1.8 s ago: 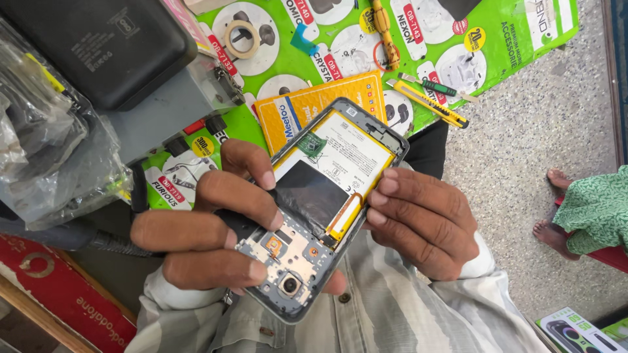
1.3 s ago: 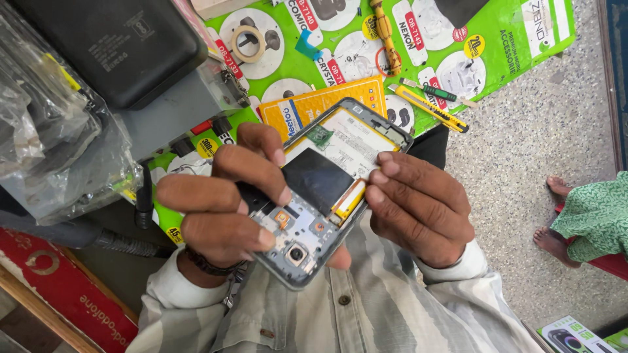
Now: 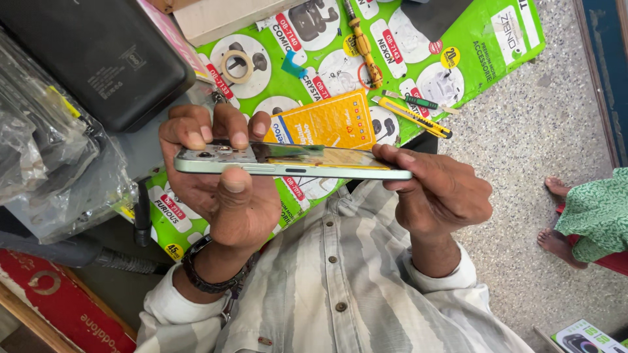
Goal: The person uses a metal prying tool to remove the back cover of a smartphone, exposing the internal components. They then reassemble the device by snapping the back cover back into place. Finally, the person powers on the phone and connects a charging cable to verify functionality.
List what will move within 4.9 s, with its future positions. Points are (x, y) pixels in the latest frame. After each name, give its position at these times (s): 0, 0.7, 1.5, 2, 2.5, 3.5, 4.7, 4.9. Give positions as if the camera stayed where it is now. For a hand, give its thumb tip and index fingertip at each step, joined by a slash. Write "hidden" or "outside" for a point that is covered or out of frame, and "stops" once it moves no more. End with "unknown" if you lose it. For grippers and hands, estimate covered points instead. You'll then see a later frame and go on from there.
smartphone with open back and printed screen film: (292, 163) (292, 163) (314, 156) (318, 153) (322, 148) (332, 124) (332, 119) (332, 117)
left hand: (239, 177)/(204, 149) (240, 174)/(204, 152) (334, 136)/(285, 119) (340, 134)/(284, 114) (337, 134)/(294, 93) (312, 102)/(318, 81) (301, 96)/(313, 74) (302, 94)/(315, 72)
right hand: (389, 166)/(399, 151) (390, 183)/(400, 153) (358, 153)/(317, 162) (358, 151)/(323, 150) (368, 145)/(320, 146) (370, 112)/(302, 133) (371, 109)/(305, 129) (371, 108)/(306, 127)

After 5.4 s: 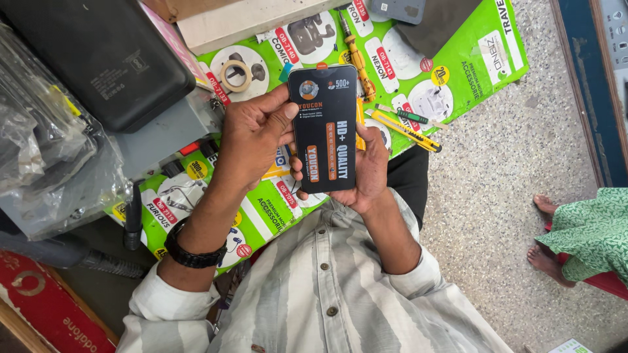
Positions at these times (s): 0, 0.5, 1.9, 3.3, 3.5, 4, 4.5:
smartphone with open back and printed screen film: (324, 128) (325, 129) (332, 108) (310, 132) (319, 141) (299, 152) (297, 135)
left hand: (295, 105)/(308, 86) (296, 106)/(306, 85) (312, 114)/(324, 116) (325, 151)/(271, 102) (314, 135)/(262, 93) (208, 93)/(311, 71) (231, 78)/(321, 70)
right hand: (361, 121)/(297, 132) (361, 121)/(293, 135) (371, 120)/(327, 120) (347, 156)/(344, 138) (350, 167)/(366, 147) (308, 218)/(312, 214) (295, 199)/(327, 166)

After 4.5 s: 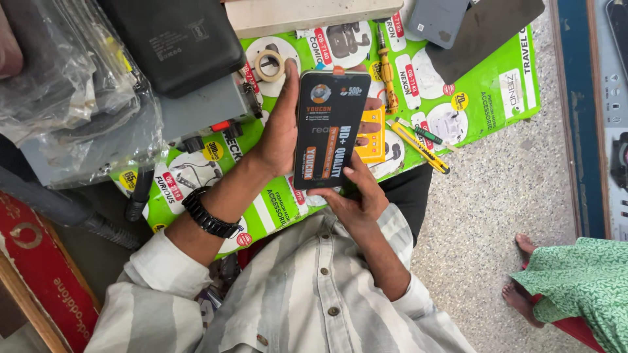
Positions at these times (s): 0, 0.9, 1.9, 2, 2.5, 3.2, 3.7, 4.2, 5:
smartphone with open back and printed screen film: (329, 129) (319, 118) (324, 114) (325, 114) (328, 122) (326, 131) (329, 151) (333, 154) (331, 138)
left hand: (284, 62)/(365, 72) (278, 55)/(348, 72) (339, 108)/(349, 70) (338, 109)/(349, 65) (342, 124)/(351, 79) (329, 133)/(331, 80) (323, 164)/(333, 119) (328, 163)/(335, 125) (345, 142)/(346, 113)
right hand: (309, 193)/(349, 166) (309, 183)/(347, 150) (366, 142)/(358, 126) (366, 143)/(361, 129) (380, 137)/(365, 138) (390, 156)/(369, 151) (373, 186)/(379, 167) (360, 187)/(383, 169) (377, 167)/(377, 157)

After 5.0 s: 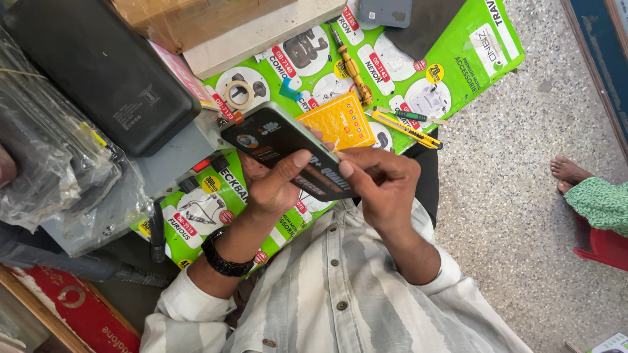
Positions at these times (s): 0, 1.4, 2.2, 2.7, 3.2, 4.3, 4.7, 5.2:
smartphone with open back and printed screen film: (292, 153) (295, 144) (292, 162) (288, 163) (298, 158) (299, 151) (300, 141) (290, 132)
left hand: (304, 154)/(297, 127) (296, 133)/(289, 116) (284, 162)/(314, 122) (282, 160)/(318, 112) (296, 144)/(317, 111) (299, 136)/(307, 107) (302, 129)/(305, 108) (299, 116)/(290, 97)
right hand: (345, 168)/(343, 158) (337, 165)/(336, 150) (320, 210)/(323, 184) (317, 212)/(320, 188) (328, 198)/(333, 172) (334, 183)/(336, 161) (340, 167)/(340, 150) (334, 150)/(327, 135)

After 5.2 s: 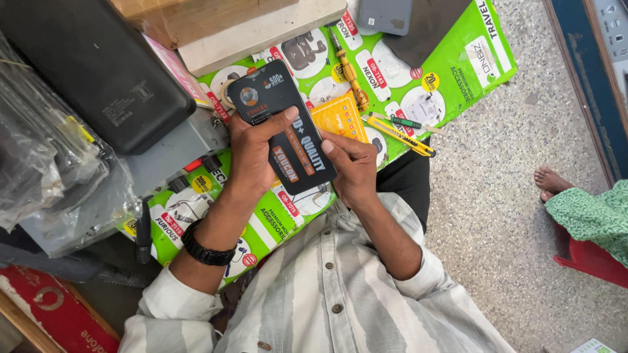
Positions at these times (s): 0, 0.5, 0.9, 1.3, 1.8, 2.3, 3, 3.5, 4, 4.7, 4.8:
smartphone with open back and printed screen film: (284, 127) (280, 123) (276, 125) (272, 128) (271, 123) (274, 124) (270, 118) (269, 114) (269, 113) (275, 114) (274, 113)
left hand: (294, 111)/(285, 92) (233, 91)/(279, 68) (212, 91)/(276, 76) (212, 112)/(274, 82) (211, 105)/(264, 80) (204, 99)/(232, 61) (204, 86)/(269, 66) (215, 90)/(269, 68) (208, 86)/(277, 71) (217, 83)/(282, 72) (217, 82)/(282, 73)
right hand: (327, 147)/(320, 133) (351, 131)/(315, 124) (341, 159)/(313, 131) (333, 149)/(313, 131) (349, 132)/(335, 136) (335, 167)/(337, 132) (323, 173)/(323, 135) (299, 178)/(331, 123) (312, 173)/(334, 118) (312, 178)/(333, 117) (317, 177)/(335, 121)

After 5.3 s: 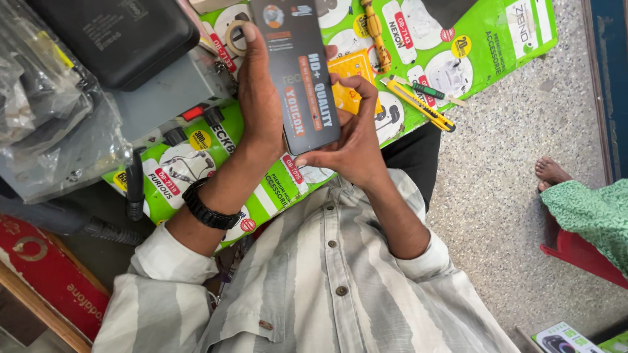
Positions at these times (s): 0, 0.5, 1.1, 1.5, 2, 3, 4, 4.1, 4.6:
smartphone with open back and printed screen film: (296, 71) (292, 72) (294, 79) (294, 79) (303, 90) (302, 97) (294, 90) (292, 93) (288, 89)
left hand: (240, 22)/(306, 25) (232, 25)/(298, 28) (230, 29)/(296, 28) (235, 28)/(298, 32) (240, 43)/(308, 40) (235, 50)/(308, 51) (228, 57)/(304, 55) (227, 66)/(277, 35) (224, 55)/(285, 38)
right hand: (303, 158)/(347, 83) (323, 145)/(348, 75) (324, 154)/(360, 60) (318, 153)/(357, 56) (302, 180)/(383, 72) (328, 167)/(355, 107) (312, 180)/(373, 73) (304, 185)/(378, 77) (377, 139)/(383, 130)

